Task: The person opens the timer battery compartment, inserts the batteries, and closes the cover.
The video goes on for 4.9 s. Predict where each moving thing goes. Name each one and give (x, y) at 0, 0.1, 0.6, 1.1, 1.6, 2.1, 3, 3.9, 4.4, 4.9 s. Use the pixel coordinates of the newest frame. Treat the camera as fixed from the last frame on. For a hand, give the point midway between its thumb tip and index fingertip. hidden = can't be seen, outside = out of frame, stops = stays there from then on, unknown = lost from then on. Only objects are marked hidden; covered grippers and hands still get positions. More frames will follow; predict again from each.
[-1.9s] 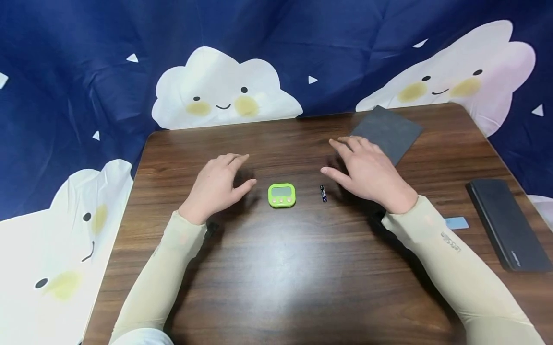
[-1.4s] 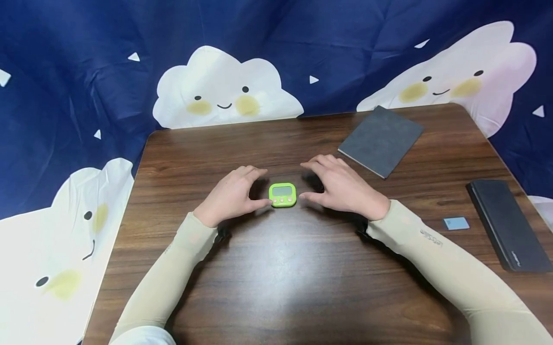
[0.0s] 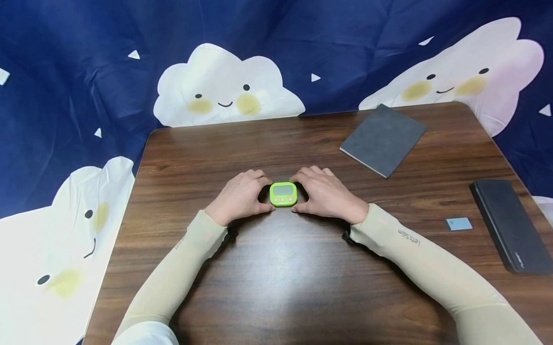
green digital timer: (283, 194) (283, 194) (283, 194) (285, 182) (288, 163) (291, 158) (292, 160) (291, 162) (287, 163) (283, 164)
left hand: (279, 197) (279, 197) (280, 197) (282, 185) (284, 167) (286, 162) (286, 163) stops
right hand: (298, 196) (298, 196) (297, 196) (300, 184) (305, 165) (309, 159) (308, 161) (304, 164) (298, 167) (299, 164)

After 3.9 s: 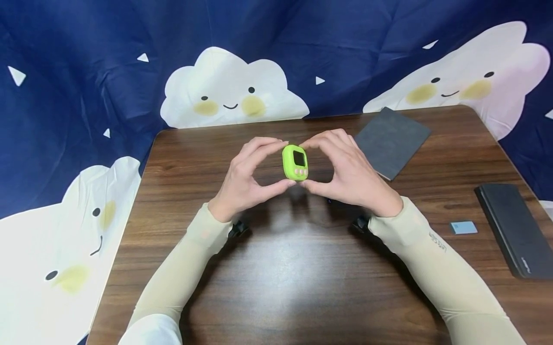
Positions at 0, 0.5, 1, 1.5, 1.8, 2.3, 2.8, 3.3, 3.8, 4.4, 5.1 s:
green digital timer: (296, 163) (291, 164) (287, 165) (293, 171) (293, 174) (291, 173) (293, 171) (294, 169) stops
right hand: (308, 165) (302, 169) (303, 165) (299, 172) (300, 174) (301, 174) (303, 172) (305, 169) (309, 169) stops

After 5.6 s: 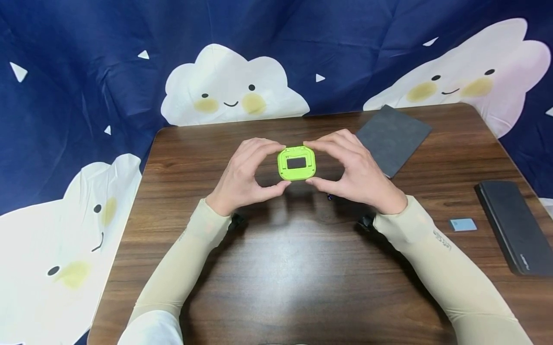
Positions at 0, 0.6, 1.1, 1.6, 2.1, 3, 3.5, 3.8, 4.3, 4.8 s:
green battery cover: (297, 174) (299, 171) (304, 166) (305, 167) (305, 165) (310, 166) (311, 170) (310, 169) (308, 166) (307, 166)

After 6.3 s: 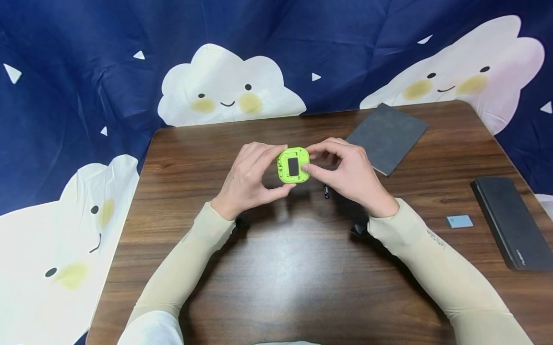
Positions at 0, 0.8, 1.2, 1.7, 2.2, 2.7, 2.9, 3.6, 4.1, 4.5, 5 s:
green battery cover: (304, 163) (305, 166) (305, 165) (304, 163) (306, 165) (307, 165) (307, 164) (317, 161) (340, 177) (346, 186) (348, 190)
right hand: (311, 160) (310, 164) (310, 161) (311, 159) (311, 159) (312, 159) (313, 159) (325, 155) (346, 171) (350, 181) (355, 184)

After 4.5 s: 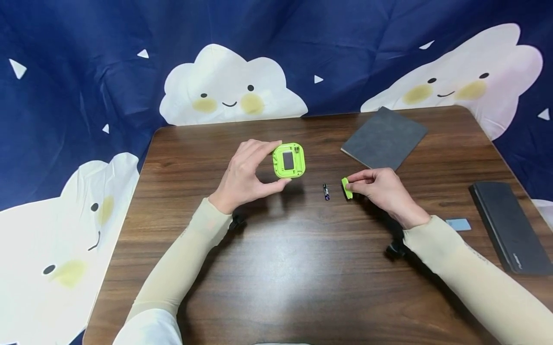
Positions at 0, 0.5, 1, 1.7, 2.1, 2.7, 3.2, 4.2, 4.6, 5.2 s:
right hand: (350, 183) (355, 186) (356, 186) (356, 186) (356, 186) (349, 185) (337, 188) (331, 192) stops

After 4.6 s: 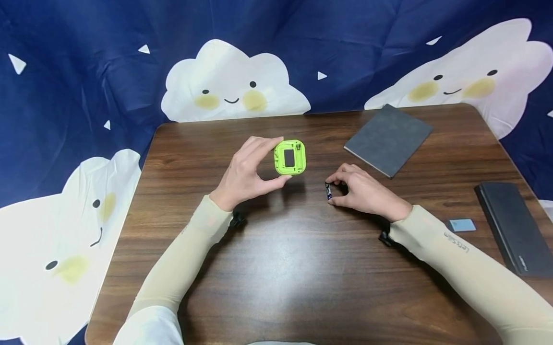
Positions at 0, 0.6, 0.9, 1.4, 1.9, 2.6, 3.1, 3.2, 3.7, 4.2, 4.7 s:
small dark battery: (328, 192) (329, 190) (329, 176) (321, 166) (310, 162) (303, 162) stops
right hand: (334, 192) (335, 190) (337, 176) (328, 167) (317, 163) (310, 163) stops

